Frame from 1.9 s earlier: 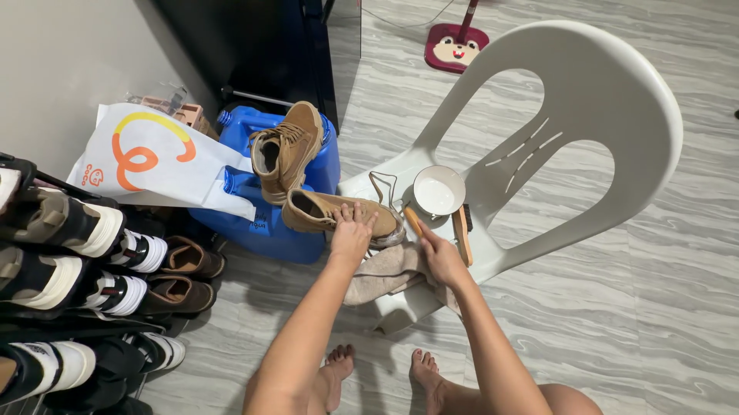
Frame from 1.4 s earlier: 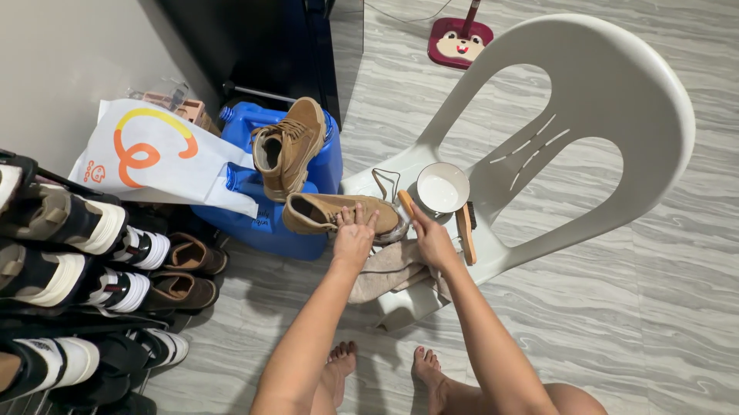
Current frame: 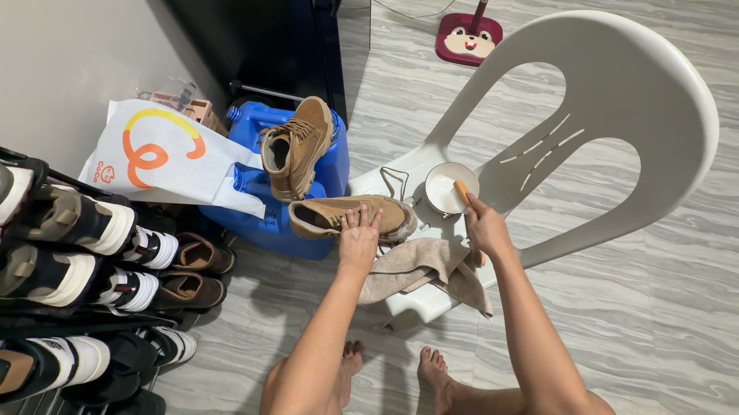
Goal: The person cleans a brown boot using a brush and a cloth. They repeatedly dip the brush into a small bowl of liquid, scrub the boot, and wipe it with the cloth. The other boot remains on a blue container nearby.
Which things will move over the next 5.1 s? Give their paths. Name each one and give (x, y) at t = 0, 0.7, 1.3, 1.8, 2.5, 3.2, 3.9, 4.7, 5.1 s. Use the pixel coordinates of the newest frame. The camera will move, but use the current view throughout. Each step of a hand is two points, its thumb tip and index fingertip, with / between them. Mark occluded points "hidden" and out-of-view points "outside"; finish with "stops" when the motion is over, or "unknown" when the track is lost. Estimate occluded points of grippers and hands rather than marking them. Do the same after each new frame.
wooden brush with white bristles: (463, 194) (423, 218) (411, 202) (418, 208) (410, 201) (419, 210) (406, 202) (417, 213) (420, 216)
right hand: (468, 206)/(468, 191) (426, 226)/(426, 204) (420, 218)/(417, 200) (421, 217)/(419, 197) (419, 220)/(417, 202) (425, 225)/(422, 205) (413, 221)/(413, 200) (422, 230)/(422, 211) (424, 229)/(425, 206)

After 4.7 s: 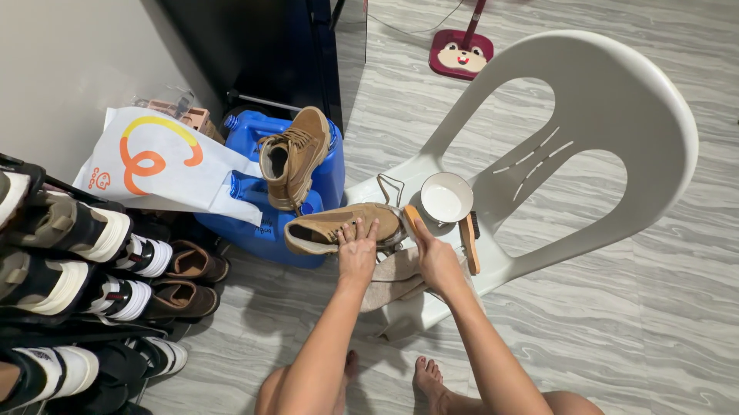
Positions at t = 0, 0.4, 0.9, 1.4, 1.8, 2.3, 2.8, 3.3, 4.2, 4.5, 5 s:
wooden brush with white bristles: (413, 222) (416, 225) (415, 228) (415, 229) (414, 224) (419, 222) (413, 218) (414, 221) (412, 223) (407, 209) (415, 219)
right hand: (419, 239)/(418, 220) (421, 238)/(421, 215) (420, 253)/(422, 227) (416, 250)/(424, 224) (418, 240)/(420, 215) (427, 234)/(421, 212) (421, 234)/(415, 212) (425, 236)/(417, 214) (424, 240)/(416, 218) (415, 222)/(411, 205) (423, 235)/(419, 215)

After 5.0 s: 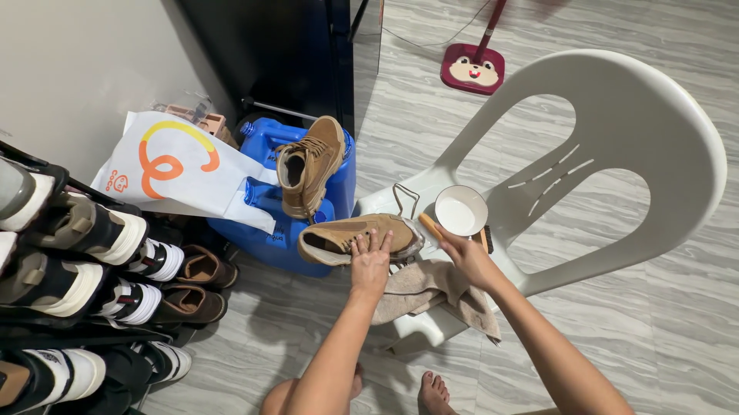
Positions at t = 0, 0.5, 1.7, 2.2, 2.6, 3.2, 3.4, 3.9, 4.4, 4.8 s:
brown suede boot: (359, 239) (359, 237) (356, 237) (355, 239) (355, 233) (379, 241) (374, 244) stops
wooden brush with white bristles: (431, 228) (432, 231) (413, 204) (415, 210) (441, 230) (429, 208) (424, 224) (416, 229) (413, 236) (417, 238)
left hand: (378, 255)/(388, 230) (379, 252)/(389, 228) (371, 253)/(387, 227) (373, 253)/(385, 229) (374, 240)/(379, 213) (404, 247)/(391, 203) (399, 252)/(383, 203) (396, 253)/(374, 209) stops
right hand: (439, 245)/(435, 224) (441, 247)/(438, 226) (421, 214)/(417, 198) (422, 217)/(417, 199) (443, 249)/(449, 226) (425, 231)/(438, 205) (417, 256)/(429, 227) (413, 261)/(424, 227) stops

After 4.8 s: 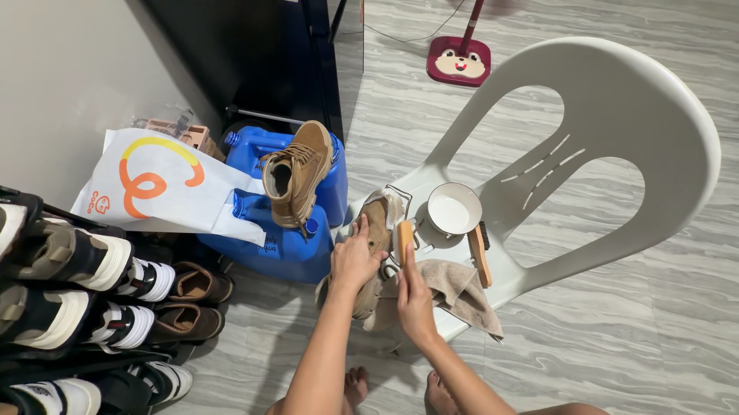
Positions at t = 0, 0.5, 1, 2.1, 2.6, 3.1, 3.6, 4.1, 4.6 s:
wooden brush with white bristles: (405, 240) (408, 238) (408, 235) (410, 215) (413, 212) (410, 216) (410, 215) (401, 202) (401, 190)
right hand: (401, 266)/(415, 234) (402, 261)/(418, 230) (401, 264)/(417, 233) (405, 246)/(418, 220) (406, 241)/(420, 217) (407, 243)/(420, 215) (410, 228)/(418, 202) (407, 225)/(410, 198) (410, 218)/(411, 196)

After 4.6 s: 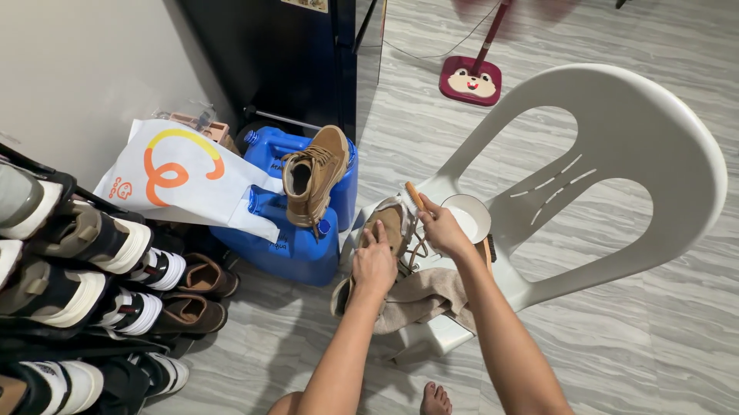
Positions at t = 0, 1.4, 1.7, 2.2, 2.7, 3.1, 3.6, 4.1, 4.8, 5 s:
brown suede boot: (374, 251) (369, 266) (371, 264) (370, 265) (368, 265) (366, 265) (373, 263) (368, 264) (364, 260) (366, 258)
wooden brush with white bristles: (413, 197) (423, 209) (423, 205) (405, 204) (393, 202) (399, 204) (403, 201) (415, 200) (469, 275) (451, 263)
beige cloth: (427, 296) (427, 296) (427, 296) (427, 296) (427, 296) (427, 296) (427, 296) (427, 296) (427, 296) (440, 315)
left hand: (395, 260)/(375, 220) (390, 266)/(392, 234) (391, 267)/(393, 234) (392, 264)/(394, 233) (394, 266)/(396, 234) (394, 265)/(397, 236) (396, 267)/(400, 235) (387, 268)/(395, 236) (374, 272)/(374, 241) (377, 269)/(374, 238)
right hand: (422, 224)/(423, 203) (423, 222)/(419, 204) (431, 213)/(425, 204) (416, 214)/(409, 203) (416, 212)/(405, 202) (417, 214)/(407, 204) (419, 215)/(411, 204) (421, 214)/(415, 201) (448, 274)/(442, 258) (427, 299)/(431, 278)

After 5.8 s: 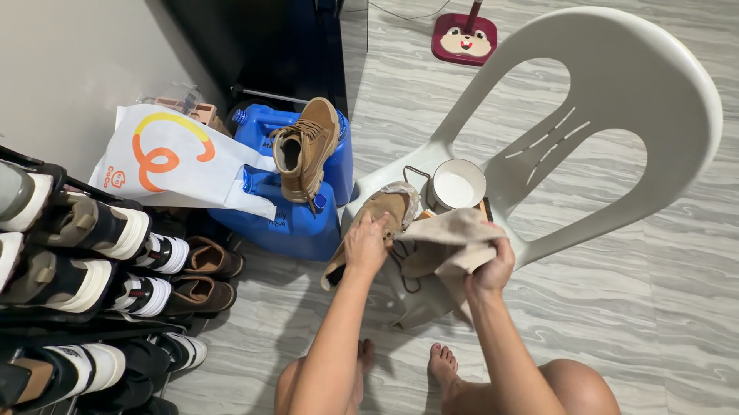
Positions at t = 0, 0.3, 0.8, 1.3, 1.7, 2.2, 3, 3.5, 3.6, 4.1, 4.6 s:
brown suede boot: (368, 232) (369, 224) (363, 229) (359, 230) (363, 226) (360, 230) (351, 237) (341, 229) (336, 230) stops
beige cloth: (455, 244) (439, 251) (421, 222) (431, 231) (444, 234) (442, 233) (443, 225) (444, 214) (430, 210) (438, 228) (418, 205)
left hand: (388, 242)/(387, 213) (387, 235)/(381, 205) (387, 236)/(381, 207) (385, 236)/(378, 207) (385, 237)/(379, 206) (383, 239)/(379, 208) (379, 222)/(372, 237) (364, 231)/(371, 229) (369, 229)/(359, 239) (371, 226)/(363, 236) (367, 236)/(365, 243)
right hand: (492, 235)/(483, 225) (464, 249)/(451, 231) (396, 209)/(392, 193) (402, 217)/(403, 210) (418, 219)/(420, 217) (403, 214)/(406, 212) (409, 191)/(408, 190) (420, 200)/(418, 196) (392, 211)/(391, 204) (412, 230)/(400, 219) (378, 213)/(372, 201)

